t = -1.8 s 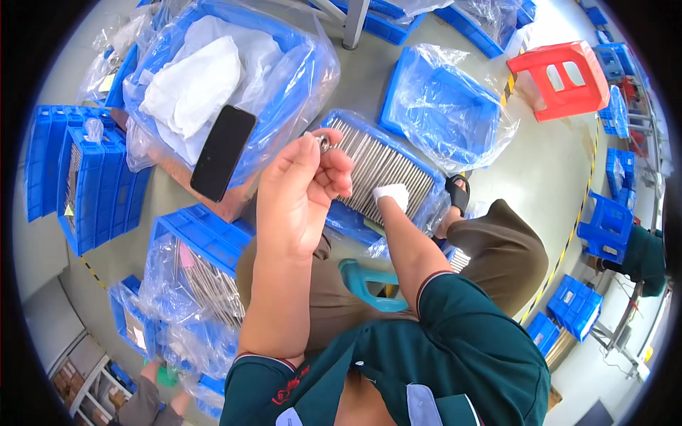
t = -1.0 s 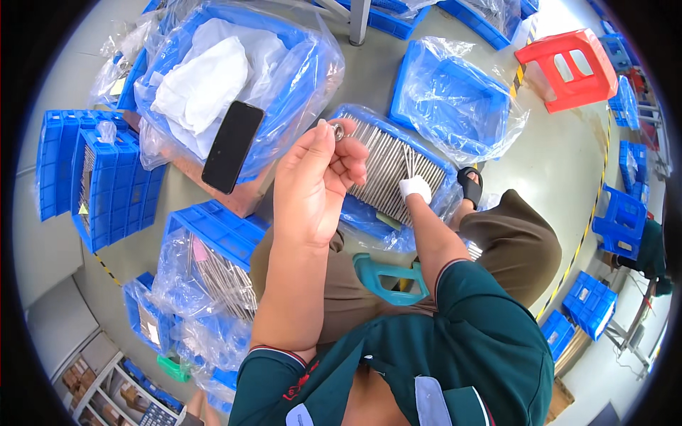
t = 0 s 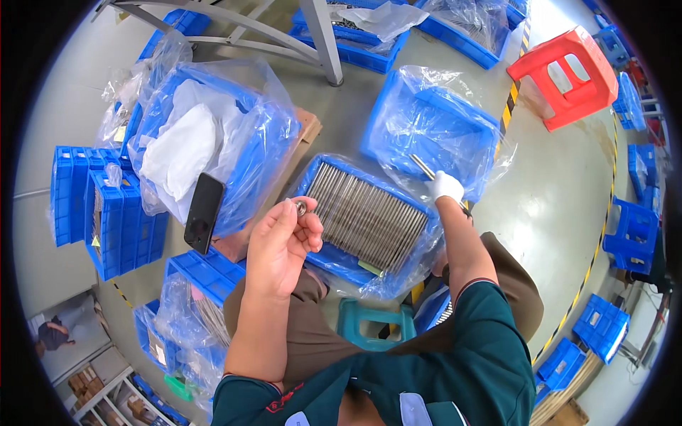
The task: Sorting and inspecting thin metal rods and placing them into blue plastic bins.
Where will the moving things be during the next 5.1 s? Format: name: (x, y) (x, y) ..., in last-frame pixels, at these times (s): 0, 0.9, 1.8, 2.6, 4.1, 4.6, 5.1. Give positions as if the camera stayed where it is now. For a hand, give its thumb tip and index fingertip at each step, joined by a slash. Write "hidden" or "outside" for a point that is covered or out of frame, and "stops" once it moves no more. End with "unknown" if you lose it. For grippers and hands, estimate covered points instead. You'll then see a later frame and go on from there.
bunch of thin metal rods: (427, 170) (431, 162) (355, 241) (394, 224) (484, 218) (454, 248) (500, 205)
small metal ring gauge: (300, 208) (305, 209) (325, 176) (336, 213) hidden hidden hidden
left hand: (286, 203)/(311, 205) (293, 200)/(315, 203) (311, 164)/(332, 175) (320, 212)/(342, 207) (435, 265)/(434, 281) (426, 265)/(432, 285) (372, 269)/(382, 278)
right hand: (430, 182)/(437, 182) (424, 176)/(436, 178) (369, 281)/(374, 290) (407, 261)/(411, 259) (487, 176)/(480, 195) (485, 183)/(485, 195) (514, 177)/(501, 195)

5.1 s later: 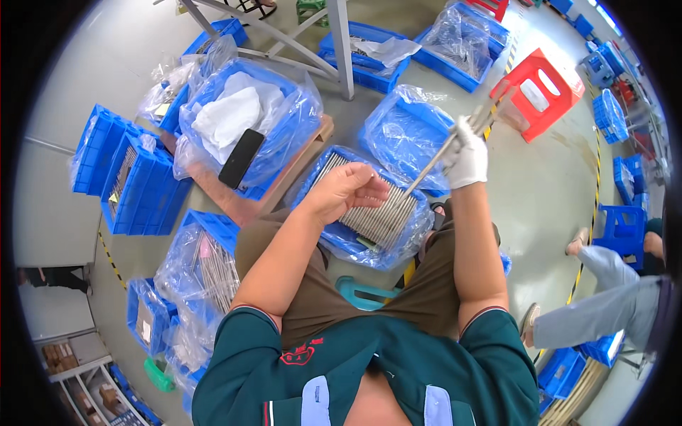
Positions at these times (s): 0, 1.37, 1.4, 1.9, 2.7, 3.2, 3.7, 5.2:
bunch of thin metal rods: (456, 138) (373, 145) (373, 146) (394, 165) (375, 178) (354, 160) (361, 159) (404, 179)
left hand: (369, 167)/(376, 181) (371, 147)/(380, 153) (371, 147)/(380, 154) (386, 168)/(394, 184) (380, 177)/(390, 190) (318, 126)/(332, 130) (350, 135)/(361, 140) (403, 165)/(408, 183)
right hand: (461, 118)/(456, 132) (381, 156)/(379, 169) (381, 157)/(378, 169) (394, 139)/(394, 150) (374, 159)/(379, 173) (386, 173)/(385, 185) (384, 170)/(379, 162) (427, 121)/(424, 136)

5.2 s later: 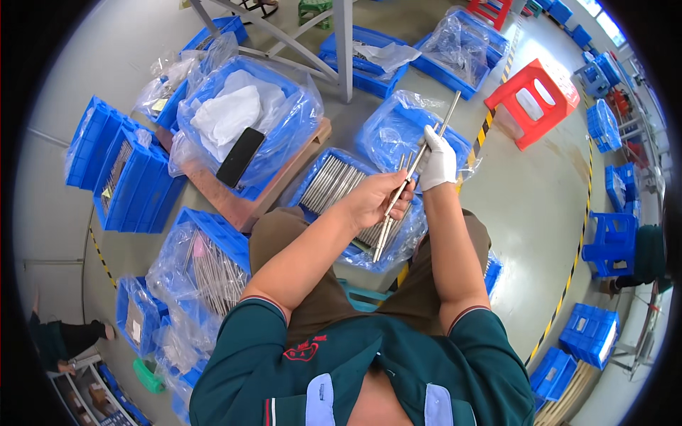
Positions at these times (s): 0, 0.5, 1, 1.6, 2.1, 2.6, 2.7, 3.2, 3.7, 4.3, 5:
bunch of thin metal rods: (405, 183) (409, 178) (406, 176) (406, 176) (402, 168) (390, 151) (393, 152) (402, 179) (382, 194) (372, 180) (358, 166)
left hand: (405, 169)/(410, 188) (400, 169)/(411, 189) (396, 164)/(407, 179) (398, 170)/(405, 185) (394, 169)/(394, 185) (384, 145)/(388, 159) (391, 149)/(393, 166) (407, 163)/(412, 179) (387, 167)/(393, 181) (375, 157)/(383, 166) (342, 133)/(359, 133)
right hand: (428, 127)/(426, 142) (433, 124)/(429, 139) (433, 120)/(427, 135) (429, 118)/(424, 133) (431, 119)/(422, 133) (396, 133)/(391, 146) (414, 125)/(399, 133) (455, 119)/(444, 132) (478, 126)/(470, 137) (389, 154)/(393, 165) (383, 176)/(378, 175)

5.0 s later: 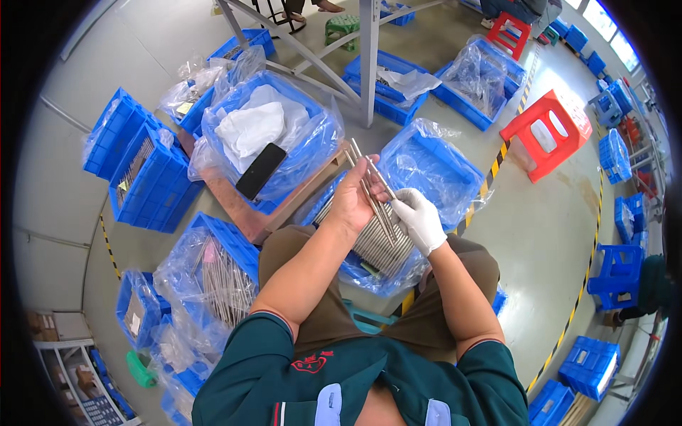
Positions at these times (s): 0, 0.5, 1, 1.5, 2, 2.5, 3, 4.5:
bunch of thin metal rods: (373, 192) (384, 198) (378, 198) (385, 199) (394, 221) (387, 238) (388, 241) (387, 173)
left hand: (361, 159)/(376, 160) (392, 179)/(400, 183) (377, 172)/(387, 176) (395, 186)/(402, 193) (403, 207)/(406, 218) (392, 213)/(400, 226) (398, 218)/(405, 228) (347, 210)/(357, 206)
right hand: (396, 203)/(392, 202) (400, 193)/(395, 201) (396, 200)/(389, 211) (397, 194)/(391, 204) (415, 162)/(412, 179) (450, 162)/(445, 177) (395, 202)/(391, 222) (396, 163)/(400, 168)

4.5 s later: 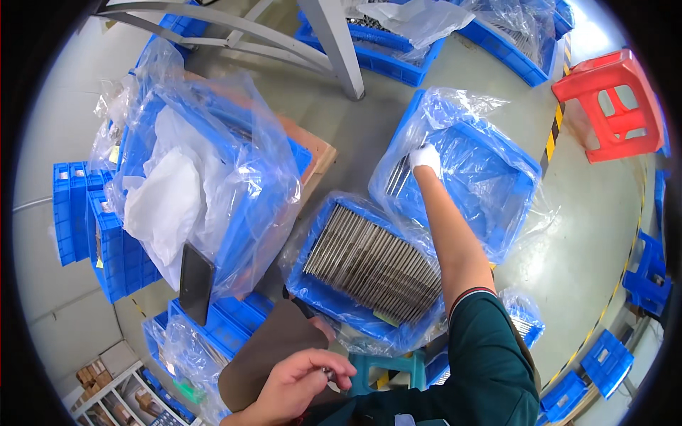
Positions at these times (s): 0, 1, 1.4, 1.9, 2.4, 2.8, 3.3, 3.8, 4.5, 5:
bunch of thin metal rods: (403, 174) (418, 159) stops
left hand: (325, 379)/(340, 373) (374, 189)/(366, 195) (361, 191)/(357, 192) (349, 175)/(349, 175) (463, 271)/(457, 264) (468, 273)/(457, 257) (482, 280)/(473, 267) (475, 261)/(476, 243) (469, 258)/(465, 252) (473, 259)/(469, 253)
right hand: (416, 146)/(421, 150) (406, 98)/(415, 92) (408, 95)/(420, 88) (518, 177)/(521, 166) (513, 254)/(520, 249) (514, 233)/(515, 223) (506, 256)/(508, 251) (532, 207)/(532, 207) (527, 160)/(529, 161) (543, 167)/(530, 167)

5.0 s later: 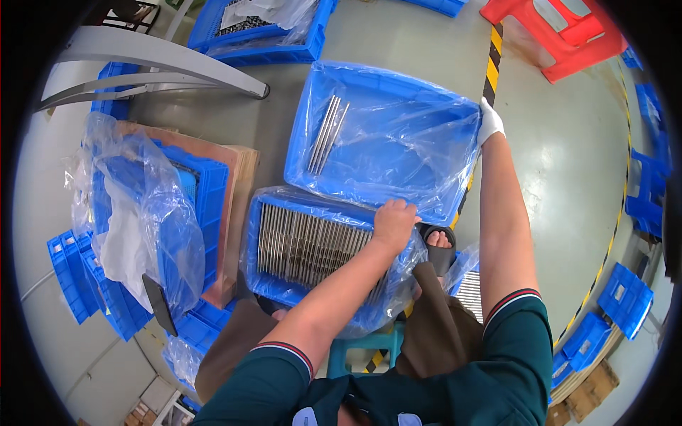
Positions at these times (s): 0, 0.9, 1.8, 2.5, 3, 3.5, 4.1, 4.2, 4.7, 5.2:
clear plastic bin liner: (386, 144) (389, 141) (389, 137) (397, 132) (392, 132) stops
blue plastic bin: (385, 145) (388, 143) (388, 138) (396, 135) (390, 134) stops
left hand: (417, 219)/(410, 214) (393, 219)/(387, 195) (403, 218)/(401, 203) (399, 233)/(401, 210) (378, 208)/(375, 189) (352, 197)/(350, 188) (306, 346)/(308, 331) (288, 356)/(287, 340) (260, 372)/(252, 346) (269, 386)/(259, 365)
right hand: (482, 98)/(470, 102) (448, 214)/(447, 218) (422, 126)/(437, 108) (427, 131)/(434, 108) (437, 173)/(439, 172) (427, 194)/(428, 193) (362, 110)/(362, 98) (349, 104)/(351, 91) (340, 106)/(347, 109) (331, 143)/(334, 133)

